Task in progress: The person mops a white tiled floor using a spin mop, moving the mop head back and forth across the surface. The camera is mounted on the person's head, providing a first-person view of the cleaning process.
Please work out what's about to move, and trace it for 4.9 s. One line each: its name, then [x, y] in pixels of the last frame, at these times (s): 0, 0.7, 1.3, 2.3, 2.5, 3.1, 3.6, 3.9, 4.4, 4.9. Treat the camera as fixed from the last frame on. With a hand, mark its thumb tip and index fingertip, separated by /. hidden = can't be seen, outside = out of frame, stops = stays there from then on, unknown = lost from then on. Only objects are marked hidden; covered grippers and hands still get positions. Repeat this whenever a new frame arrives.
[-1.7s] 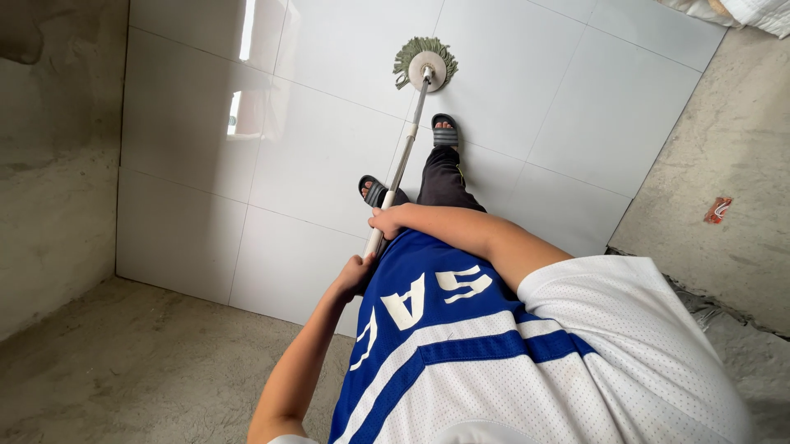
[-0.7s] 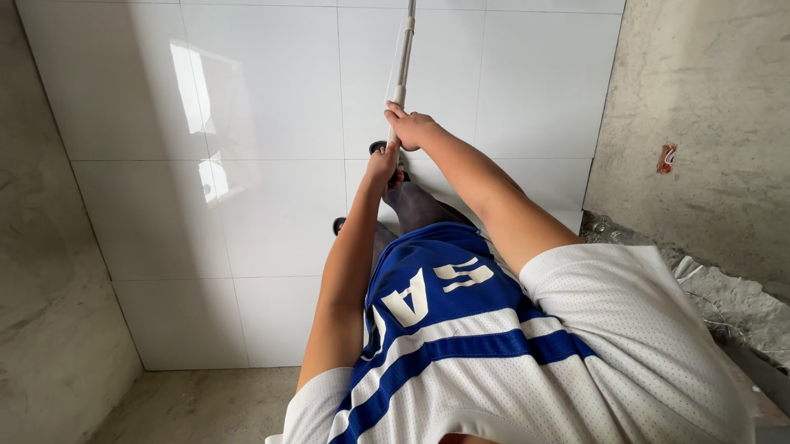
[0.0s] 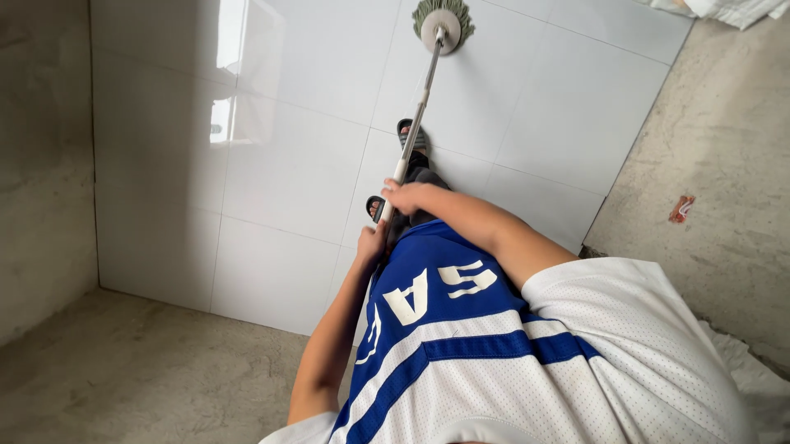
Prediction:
spin mop with green strands: [421, 109] [368, 181] [362, 14] [291, 89] [272, 147] [280, 116] outside outside outside outside
left hand: [385, 216]/[380, 234] [355, 296]/[360, 304] [347, 125]/[358, 144] [271, 208]/[275, 202] [248, 271]/[253, 261] [248, 229]/[255, 223] [310, 85]/[313, 89] [374, 7]/[380, 20] [355, 104]/[357, 102] [352, 88]/[348, 83]
right hand: [405, 209]/[384, 193] [367, 271]/[353, 270] [357, 122]/[343, 101] [291, 204]/[278, 196] [280, 261]/[267, 255] [279, 225]/[266, 211] [317, 97]/[315, 84] [373, 18]/[370, 7] [351, 104]/[352, 97] [350, 85]/[350, 78]

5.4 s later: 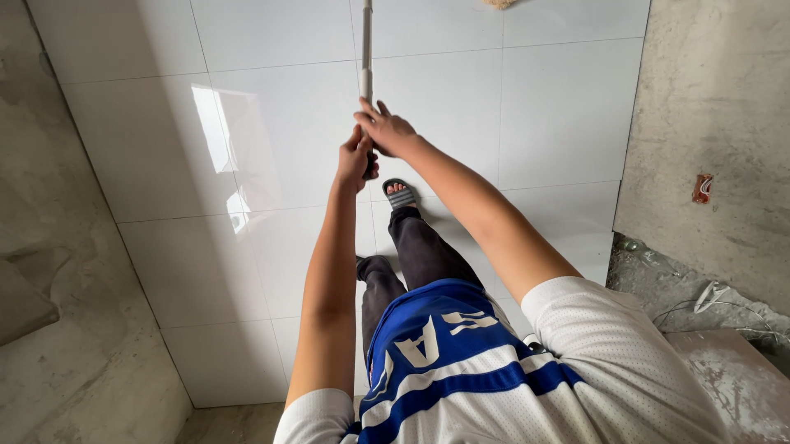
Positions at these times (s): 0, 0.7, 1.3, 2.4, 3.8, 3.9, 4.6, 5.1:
spin mop with green strands: [367, 32] [376, 93] [391, 26] [392, 207] [477, 13] [481, 4] [482, 47] [456, 153]
left hand: [366, 134]/[360, 126] [368, 224]/[362, 210] [378, 131]/[372, 121] [367, 320]/[360, 295] [454, 121]/[443, 115] [458, 108]/[448, 105] [453, 158]/[441, 146] [425, 271]/[416, 252]
right hand: [377, 144]/[357, 117] [372, 224]/[358, 198] [388, 152]/[370, 113] [369, 296]/[358, 287] [455, 138]/[440, 105] [461, 130]/[446, 94] [454, 171]/[443, 131] [440, 277]/[417, 247]

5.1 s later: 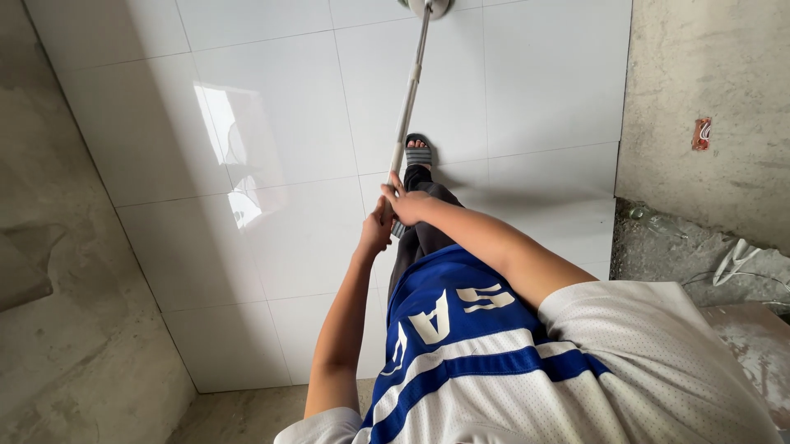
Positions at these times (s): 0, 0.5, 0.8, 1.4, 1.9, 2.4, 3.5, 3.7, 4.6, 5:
spin mop with green strands: [412, 86] [409, 179] [414, 176] [448, 84] [431, 127] [379, 242] [341, 36] [324, 31] [293, 229] [278, 218]
left hand: [390, 212]/[383, 196] [393, 295]/[381, 272] [394, 284]/[387, 268] [434, 192]/[425, 178] [424, 236]/[414, 222] [391, 356]/[384, 339] [369, 112]/[355, 102] [336, 94]/[325, 82] [313, 349]/[306, 337] [292, 324]/[289, 312]
right hand: [404, 216]/[381, 187] [402, 285]/[381, 263] [408, 281]/[389, 260] [442, 183]/[424, 164] [434, 221]/[412, 205] [398, 308]/[393, 307] [388, 105]/[381, 71] [409, 130]/[403, 98] [331, 325]/[309, 331] [309, 303]/[289, 306]

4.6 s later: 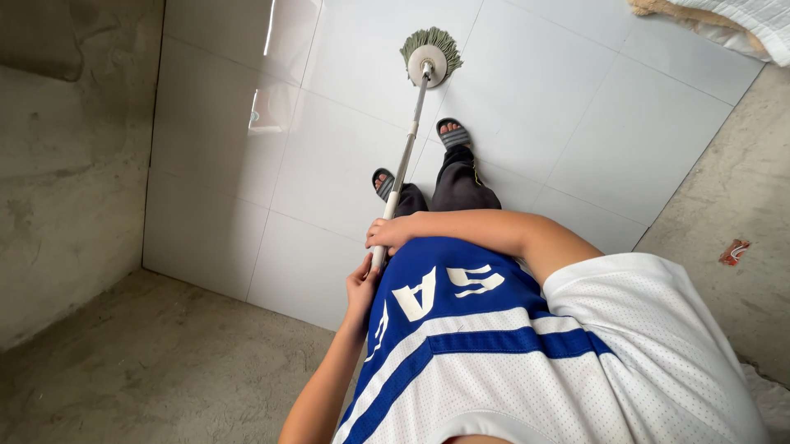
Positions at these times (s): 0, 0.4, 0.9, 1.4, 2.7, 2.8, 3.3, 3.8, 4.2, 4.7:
spin mop with green strands: [410, 143] [407, 125] outside outside [321, 83] [320, 58] outside outside outside [201, 77]
left hand: [376, 265]/[370, 251] [371, 231]/[366, 220] [447, 55]/[438, 56] [431, 2]/outside [286, 200]/[286, 191] [288, 174]/[288, 166] outside outside [237, 32]/[240, 36] [159, 205]/[166, 199]
right hand: [391, 253]/[365, 248] [383, 222]/[364, 215] [462, 59]/[442, 41] [465, 36]/[458, 11] [293, 183]/[299, 176] [297, 162]/[300, 156] [319, 7]/outside outside [273, 59]/[237, 26] [207, 191]/[171, 190]

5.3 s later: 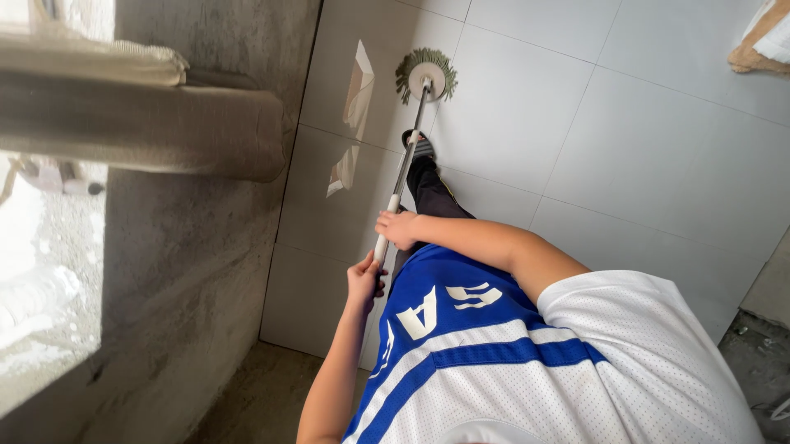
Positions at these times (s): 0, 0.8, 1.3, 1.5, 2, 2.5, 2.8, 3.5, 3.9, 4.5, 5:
spin mop with green strands: [410, 150] outside outside outside outside [362, 82] [361, 167] [435, 165] [545, 80] [606, 90] [507, 197]
left hand: [377, 260]/[372, 252] [439, 1]/[433, 1] outside outside [373, 46]/[365, 43] [363, 200]/[359, 195] [355, 291]/[352, 283] [390, 275]/[389, 266] [499, 168]/[495, 163] [540, 164]/[535, 159] [438, 301]/[432, 292]
right hand: [397, 246]/[378, 229] [446, 41]/outside [446, 3]/outside [433, 7]/outside [412, 61]/[378, 26] [394, 197]/[357, 194] [382, 260]/[349, 266] [410, 255]/[392, 247] [490, 166]/[480, 149] [539, 169]/[536, 147] [435, 290]/[426, 267]

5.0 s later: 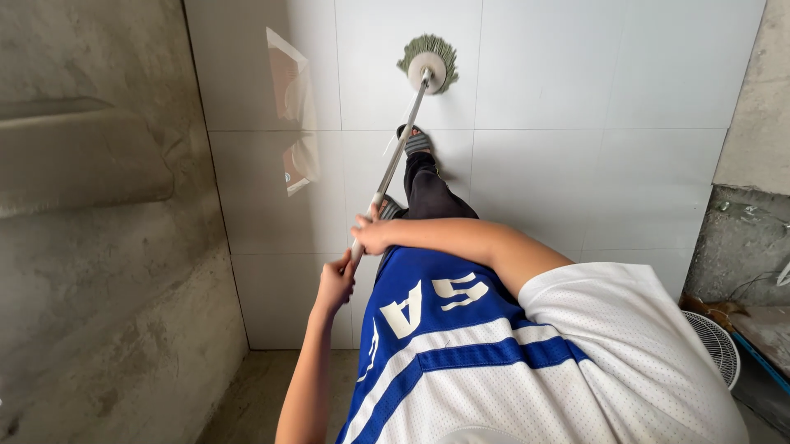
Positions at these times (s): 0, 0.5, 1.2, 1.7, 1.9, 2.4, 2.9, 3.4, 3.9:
spin mop with green strands: [402, 141] [397, 182] [542, 41] outside [591, 33] [510, 169] [516, 181] [607, 96] outside
left hand: [354, 262]/[352, 255] [349, 295]/[345, 281] [503, 151]/[488, 145] [559, 94]/[542, 90] [549, 127]/[528, 124] [469, 283]/[451, 266] [470, 289]/[459, 270] [569, 198]/[554, 177] [661, 70]/[650, 51]
right hand: [366, 253]/[354, 233] [369, 275]/[352, 259] [504, 144]/[489, 119] [545, 102]/[540, 69] [525, 135]/[523, 102] [461, 261]/[450, 236] [463, 265]/[457, 245] [539, 182]/[532, 159] [659, 63]/[649, 43]

